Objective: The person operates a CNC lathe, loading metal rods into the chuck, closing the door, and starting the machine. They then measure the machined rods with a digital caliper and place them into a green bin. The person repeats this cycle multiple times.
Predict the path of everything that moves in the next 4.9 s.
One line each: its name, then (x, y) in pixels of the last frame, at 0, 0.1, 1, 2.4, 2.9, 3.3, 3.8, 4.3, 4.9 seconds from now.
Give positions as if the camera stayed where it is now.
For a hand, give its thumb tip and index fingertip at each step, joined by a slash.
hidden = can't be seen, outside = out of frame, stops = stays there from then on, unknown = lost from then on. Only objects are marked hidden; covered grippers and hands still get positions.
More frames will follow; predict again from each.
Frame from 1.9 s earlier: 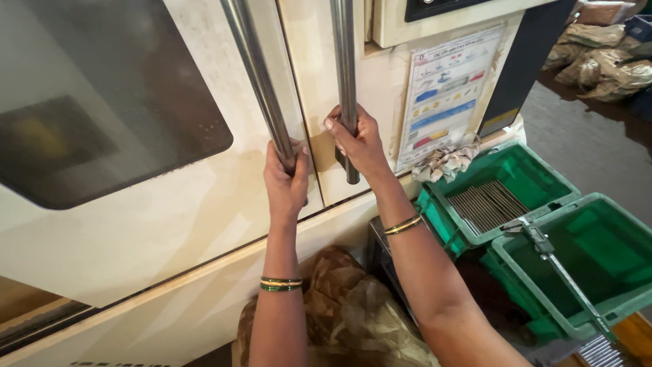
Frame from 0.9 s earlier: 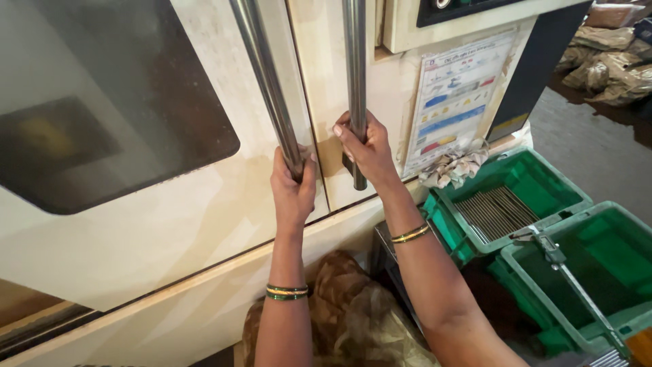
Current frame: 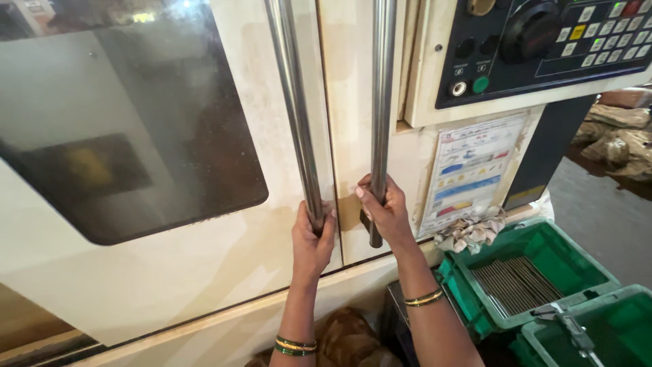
cream sliding lathe door with window: (143, 122) (144, 122) (137, 121) (182, 111) (169, 111) (139, 96) (202, 117) (180, 135) (124, 116)
left hand: (332, 212)/(327, 208) (333, 212)/(328, 208) (342, 219)/(337, 216) (349, 208)/(342, 197) (339, 212)/(332, 207) (338, 211)/(330, 205) (340, 214)/(333, 212) (350, 207)/(341, 205) (315, 207)/(309, 208)
right hand: (358, 190)/(362, 186) (359, 189)/(363, 185) (368, 196)/(371, 192) (377, 183)/(378, 176) (362, 193)/(363, 189) (363, 191)/(366, 186) (370, 191)/(372, 184) (380, 183)/(383, 178) (371, 182)/(374, 178)

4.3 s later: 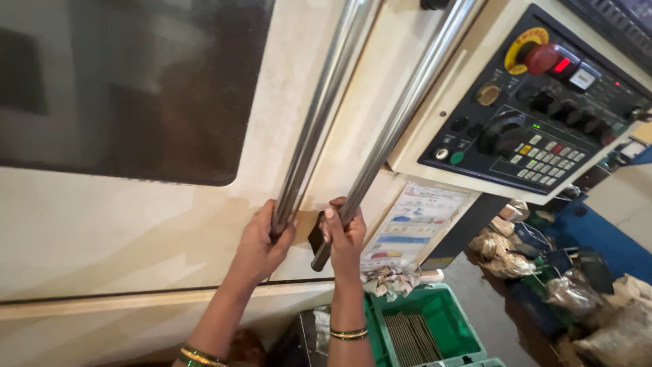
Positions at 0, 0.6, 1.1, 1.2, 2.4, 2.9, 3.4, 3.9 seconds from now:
cream sliding lathe door with window: (127, 71) (64, 19) outside outside outside outside outside outside
thin steel rod: hidden hidden hidden hidden (109, 63) (174, 93) (179, 171) (195, 227)
left hand: (294, 224)/(285, 219) (257, 211)/(250, 210) (169, 185)/(167, 186) (149, 180)/(147, 182) outside outside outside (17, 272)/outside
right hand: (330, 210)/(333, 205) (321, 206)/(325, 202) (326, 200)/(331, 190) (324, 201)/(332, 191) (119, 51)/(121, 56) (197, 79)/(199, 77) (189, 162)/(192, 157) (205, 228)/(211, 218)

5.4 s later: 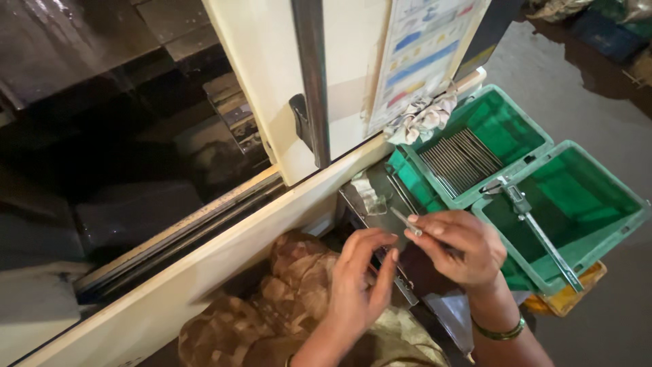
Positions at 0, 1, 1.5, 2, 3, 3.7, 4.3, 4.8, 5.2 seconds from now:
cream sliding lathe door with window: (31, 311) (31, 311) (31, 311) (31, 311) (31, 311) (31, 311) (31, 311) outside outside
thin steel rod: (404, 220) hidden hidden hidden (387, 277) hidden hidden hidden hidden
thin steel rod: (400, 194) (400, 194) (400, 194) (396, 181) (289, 215) (159, 167) (158, 180) (56, 38) (6, 22)
left hand: (393, 252)/(390, 239) (382, 255)/(383, 251) (376, 247)/(378, 244) (374, 250)/(377, 248) (261, 244)/(265, 240) (80, 242)/(87, 232) (69, 247)/(71, 231) outside outside
right hand: (411, 227)/(436, 222) (412, 232)/(403, 217) (402, 206)/(401, 198) (394, 193)/(397, 180) (281, 242)/(269, 233) (132, 165)/(140, 129) (149, 170)/(158, 153) (16, 19)/(67, 5) outside

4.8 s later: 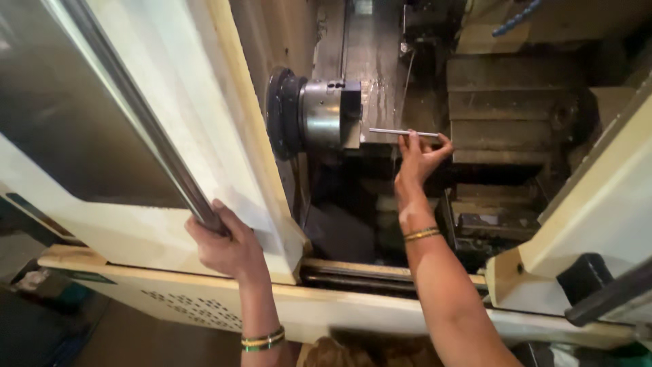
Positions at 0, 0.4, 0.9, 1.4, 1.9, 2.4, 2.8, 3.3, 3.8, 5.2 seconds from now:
cream sliding lathe door with window: (92, 107) (96, 104) (97, 107) (95, 107) (77, 103) (79, 119) (152, 119) (266, 124) (339, 109) (352, 111)
thin steel rod: (404, 133) (382, 114) (356, 114) (357, 115) (365, 119) (365, 119) (365, 119) hidden hidden hidden
left hand: (215, 199)/(209, 211) (220, 198)/(211, 210) (222, 203)/(206, 211) (221, 205)/(207, 212) (227, 219)/(213, 221) (255, 243)/(252, 241) (326, 255)/(322, 251) (443, 276)/(446, 274) (556, 285)/(554, 285) (558, 278)/(554, 278)
right hand: (413, 126)/(440, 127) (394, 105)/(419, 105) (362, 138)/(370, 106) (362, 143)/(371, 108) (368, 161)/(387, 118) (626, 301)/outside outside outside outside outside

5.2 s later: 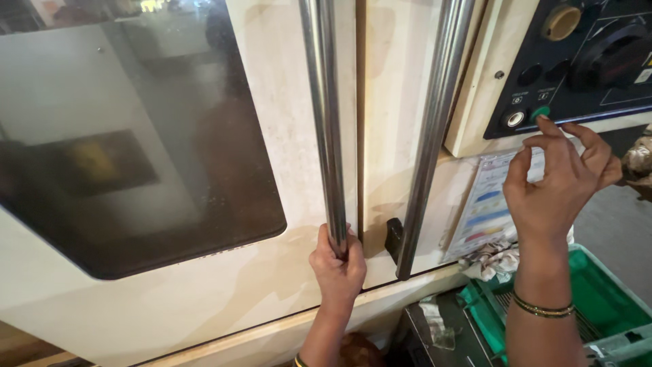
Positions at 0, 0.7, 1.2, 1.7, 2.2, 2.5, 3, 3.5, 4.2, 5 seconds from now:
cream sliding lathe door with window: (138, 138) (139, 137) (143, 140) (143, 141) (187, 189) (242, 233) stops
thin steel rod: hidden hidden (473, 358) (473, 358) (473, 358) (473, 358) (481, 358) (490, 347) (469, 344) (446, 331)
left hand: (350, 232)/(348, 234) (349, 233)/(347, 235) (349, 233)/(346, 235) (349, 233)/(345, 237) (346, 239)/(333, 239) (355, 295)/(324, 276) outside outside outside outside
right hand: (534, 163)/(529, 163) (538, 162)/(531, 158) (538, 161)/(533, 156) (497, 180)/(501, 175) (401, 249)/(412, 220) (477, 327)/(475, 318) outside outside outside outside

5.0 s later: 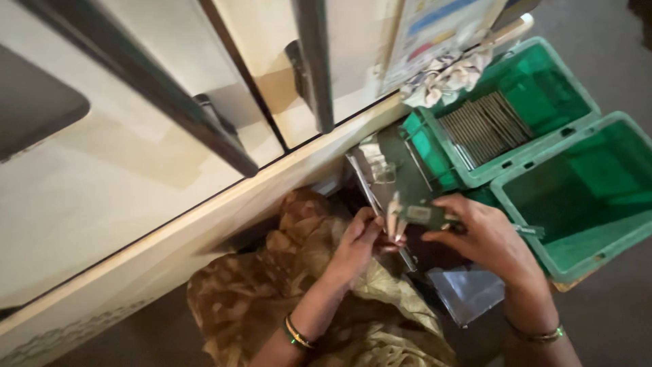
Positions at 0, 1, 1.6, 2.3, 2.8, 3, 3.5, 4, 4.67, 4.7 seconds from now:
thin steel rod: (367, 194) (343, 187) (349, 189) (345, 192) (339, 197) (339, 199) (336, 199) (337, 202) (330, 207) (329, 208)
digital caliper: (448, 219) (436, 224) (423, 232) (423, 231) (420, 234) stops
left hand: (377, 219)/(384, 221) (364, 204)/(369, 207) (364, 209)/(372, 206) (364, 215)/(370, 209) (360, 220)/(368, 213) (361, 222)/(368, 215) (359, 220)/(366, 215) (359, 227)/(367, 221) stops
right hand: (427, 236)/(438, 199) (407, 241)/(436, 221) (400, 248)/(427, 228) (398, 251)/(430, 229) (394, 251)/(426, 236) (395, 254)/(428, 238) (384, 263)/(429, 240) (386, 261)/(430, 245) stops

